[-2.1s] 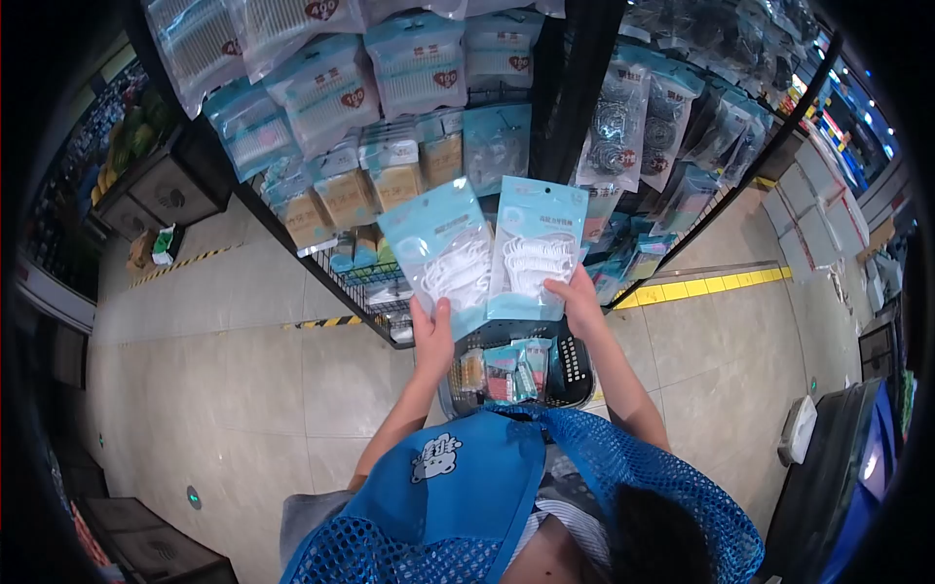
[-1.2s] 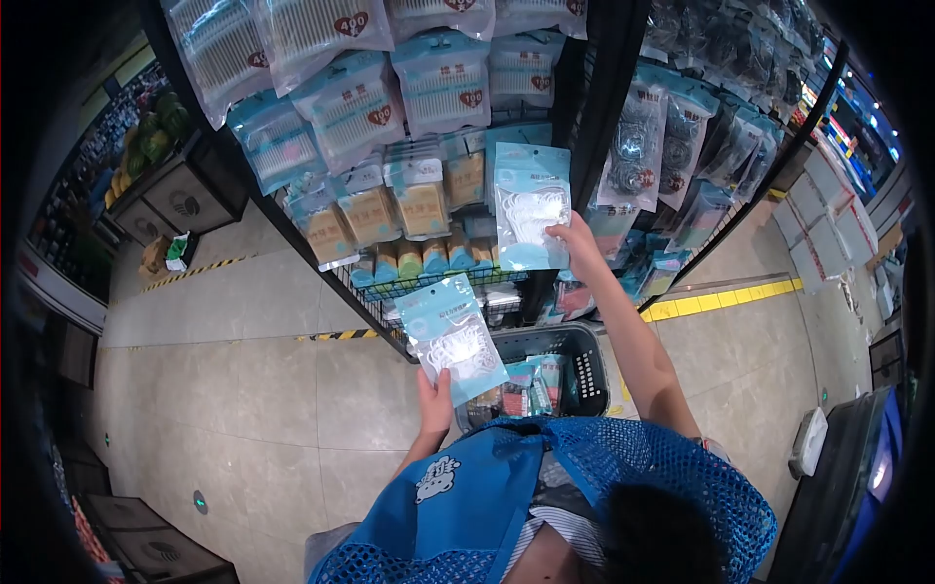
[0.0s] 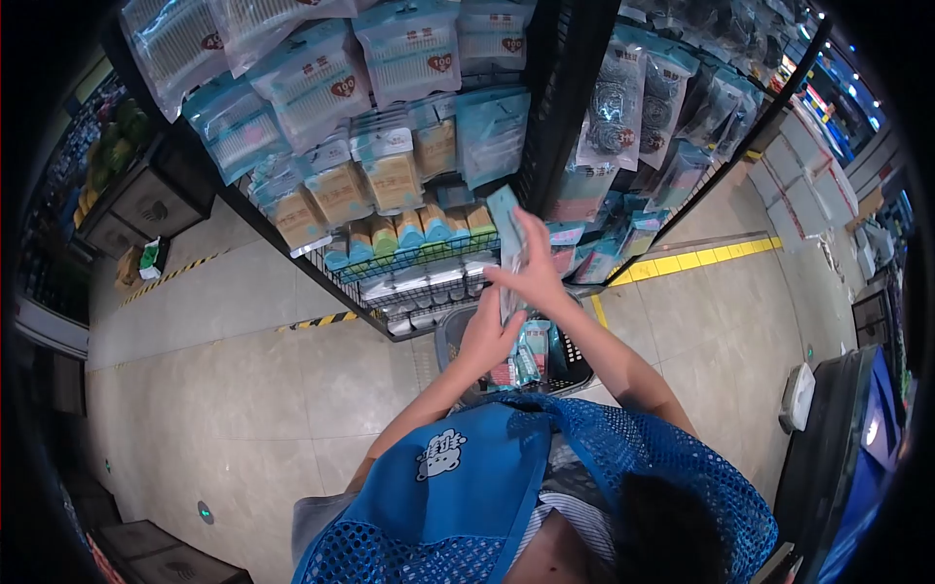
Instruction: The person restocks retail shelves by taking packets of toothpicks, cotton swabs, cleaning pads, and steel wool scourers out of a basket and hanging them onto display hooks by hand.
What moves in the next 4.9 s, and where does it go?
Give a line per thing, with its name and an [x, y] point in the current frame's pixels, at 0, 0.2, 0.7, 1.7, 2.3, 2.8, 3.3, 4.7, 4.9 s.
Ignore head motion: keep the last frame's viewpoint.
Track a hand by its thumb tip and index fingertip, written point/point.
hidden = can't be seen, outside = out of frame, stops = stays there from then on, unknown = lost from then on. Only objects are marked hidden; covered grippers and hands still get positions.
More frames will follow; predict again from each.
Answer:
teal packet of dental floss picks: [508, 248] [509, 180] [499, 145] [499, 159] [489, 128] [497, 138] stops
left hand: [520, 314]/[503, 278] [508, 308]/[486, 273] [434, 406]/[432, 397] [419, 405]/[417, 404] [415, 412]/[415, 416] [404, 426]/[404, 427] [503, 490]/[484, 475] [486, 499]/[470, 490] [491, 495]/[476, 486]
right hand: [491, 272]/[520, 211] [482, 198]/[521, 145] [473, 155]/[508, 117] [478, 166]/[505, 126] [461, 160]/[488, 118] [582, 437]/[584, 440] [548, 402]/[549, 401] [468, 364]/[474, 360] [485, 365]/[483, 361]

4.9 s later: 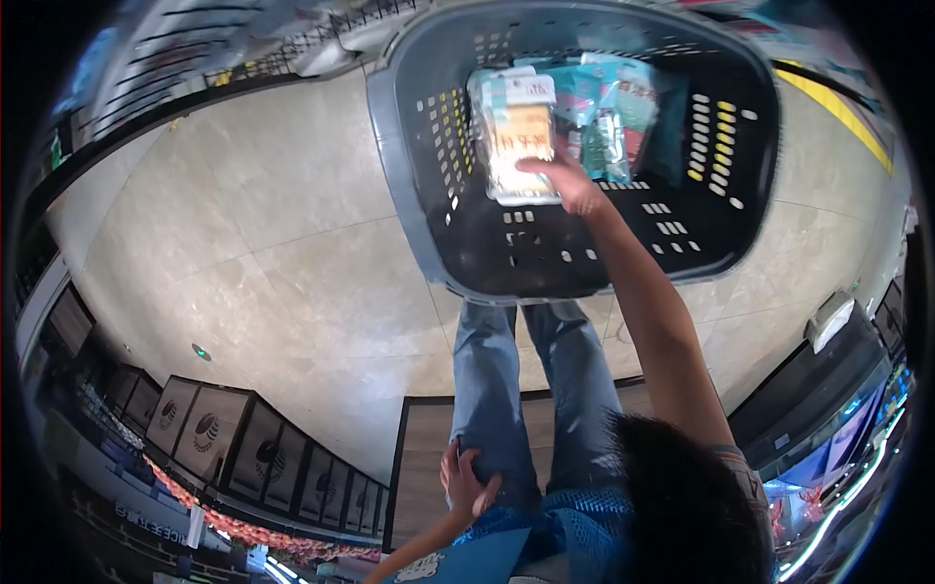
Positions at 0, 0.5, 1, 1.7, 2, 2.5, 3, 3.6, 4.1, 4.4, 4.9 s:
left hand: [499, 476]/[475, 453] [525, 489]/[516, 464] unknown
right hand: [523, 166]/[519, 145] outside outside unknown

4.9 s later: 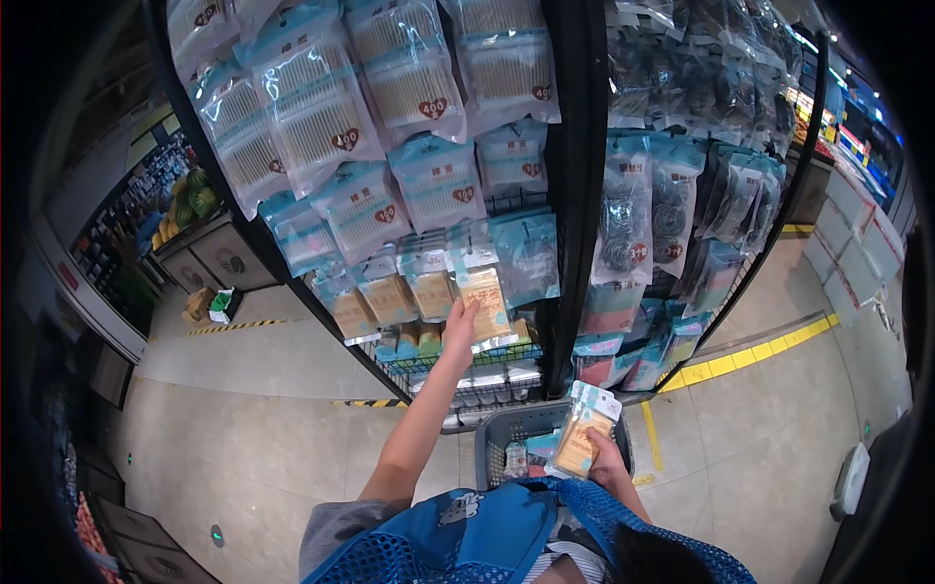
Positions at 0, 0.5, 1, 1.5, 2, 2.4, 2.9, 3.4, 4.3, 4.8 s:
bunch of bamboo toothpick packets: [584, 431] [577, 426] [569, 421] [492, 294] [494, 299] [502, 303] [487, 292] [477, 293] [476, 275] [476, 275]
bamboo toothpick packet: [481, 293] [479, 289] [475, 275] hidden hidden hidden hidden hidden hidden hidden
left hand: [475, 301]/[478, 297] [472, 296]/[475, 291] [473, 299]/[470, 303] [501, 483]/[506, 487] [444, 531]/[441, 536] [483, 485]/[481, 491] [467, 511]/[465, 515] [483, 504]/[480, 507] [465, 519]/[462, 519] [448, 508]/[448, 507]

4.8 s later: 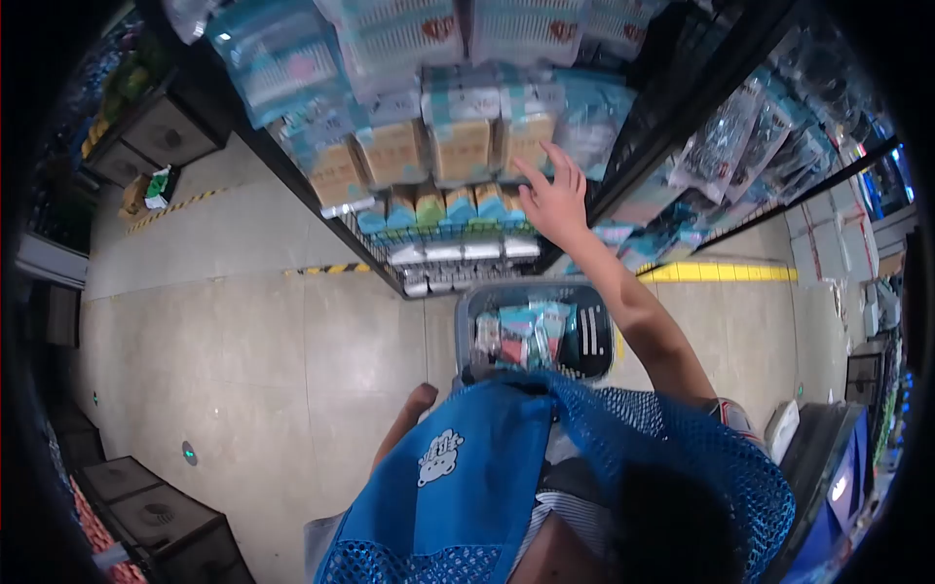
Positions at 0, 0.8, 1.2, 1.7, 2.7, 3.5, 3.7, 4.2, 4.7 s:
left hand: [434, 398]/[433, 397] [472, 455]/[456, 443] [488, 471]/[488, 461] [477, 459]/[480, 457] [468, 458]/[471, 456] stops
right hand: [530, 191]/[520, 162] [549, 383]/[549, 379] [493, 359]/[492, 356] [514, 357]/[515, 355] [499, 330]/[517, 319] [477, 336]/[499, 326] [476, 336]/[498, 324] [485, 339]/[498, 330] [486, 338]/[499, 325]

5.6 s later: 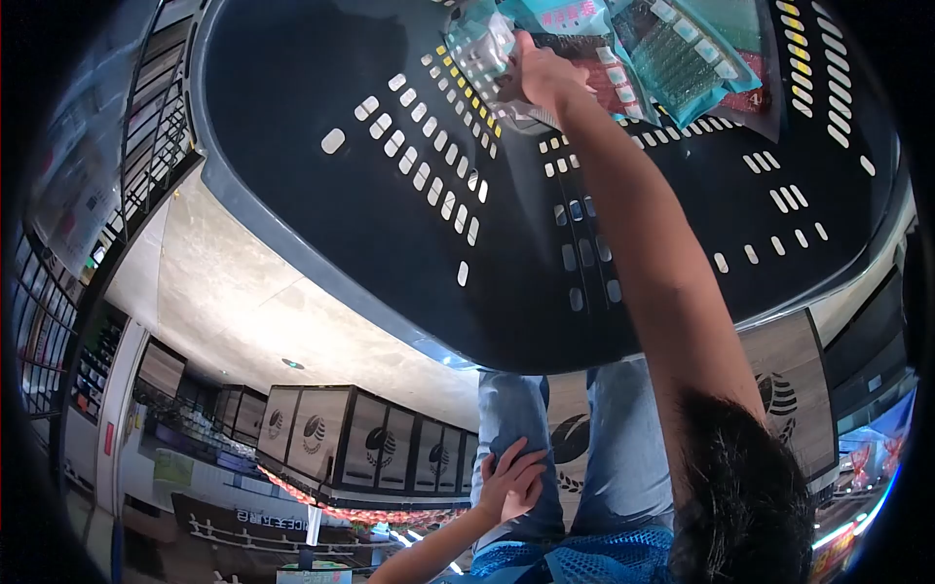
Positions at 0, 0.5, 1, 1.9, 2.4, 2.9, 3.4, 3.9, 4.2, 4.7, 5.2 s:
packet of 100 cotton swabs: hidden [485, 19] outside hidden hidden hidden hidden hidden hidden hidden hidden
packet of 100 cotton swabs: [492, 51] [497, 58] [611, 53] hidden hidden hidden hidden hidden hidden hidden hidden
packet of 100 cotton swabs: hidden hidden [625, 157] outside outside hidden hidden hidden hidden hidden hidden
right hand: [534, 69]/[533, 40] [539, 83]/[552, 36] [659, 116]/[669, 46] unknown

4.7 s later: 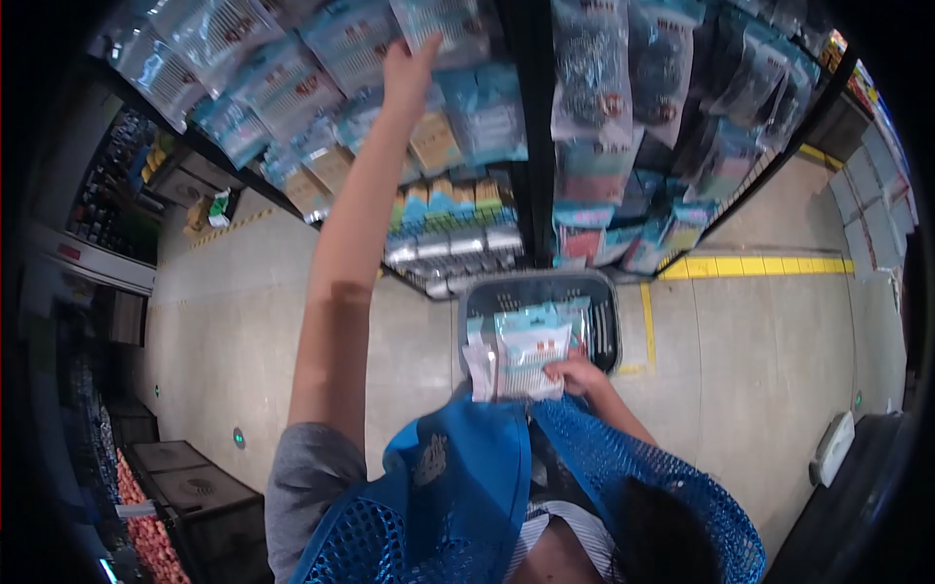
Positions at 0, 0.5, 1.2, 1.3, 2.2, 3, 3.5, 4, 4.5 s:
packet of 100 cotton swabs: hidden hidden [528, 293] [528, 287] [402, 47] [416, 20] [439, 20] stops
packet of 100 cotton swabs: [532, 353] [553, 363] [561, 344] [557, 342] [536, 328] [539, 322] [554, 316] [577, 286] [525, 273]
packet of 100 cotton swabs: [481, 361] [502, 364] [511, 340] [504, 339] [488, 320] [492, 310] [509, 294] [538, 242] [485, 218]
left hand: [440, 35]/[425, 35] [437, 28]/[435, 38] [498, 343]/[509, 334] [494, 341]/[501, 323] [384, 89]/[386, 75] [395, 58]/[402, 46] [432, 50]/[427, 46] [476, 179]/[505, 182] [456, 229]/[467, 220]
right hand: [545, 371]/[534, 347] [565, 377]/[551, 355] [567, 358]/[557, 333] [565, 357]/[556, 332] [541, 345]/[535, 325] [544, 340]/[540, 317] [557, 333]/[554, 309] [582, 308]/[575, 277] [535, 287]/[533, 263]

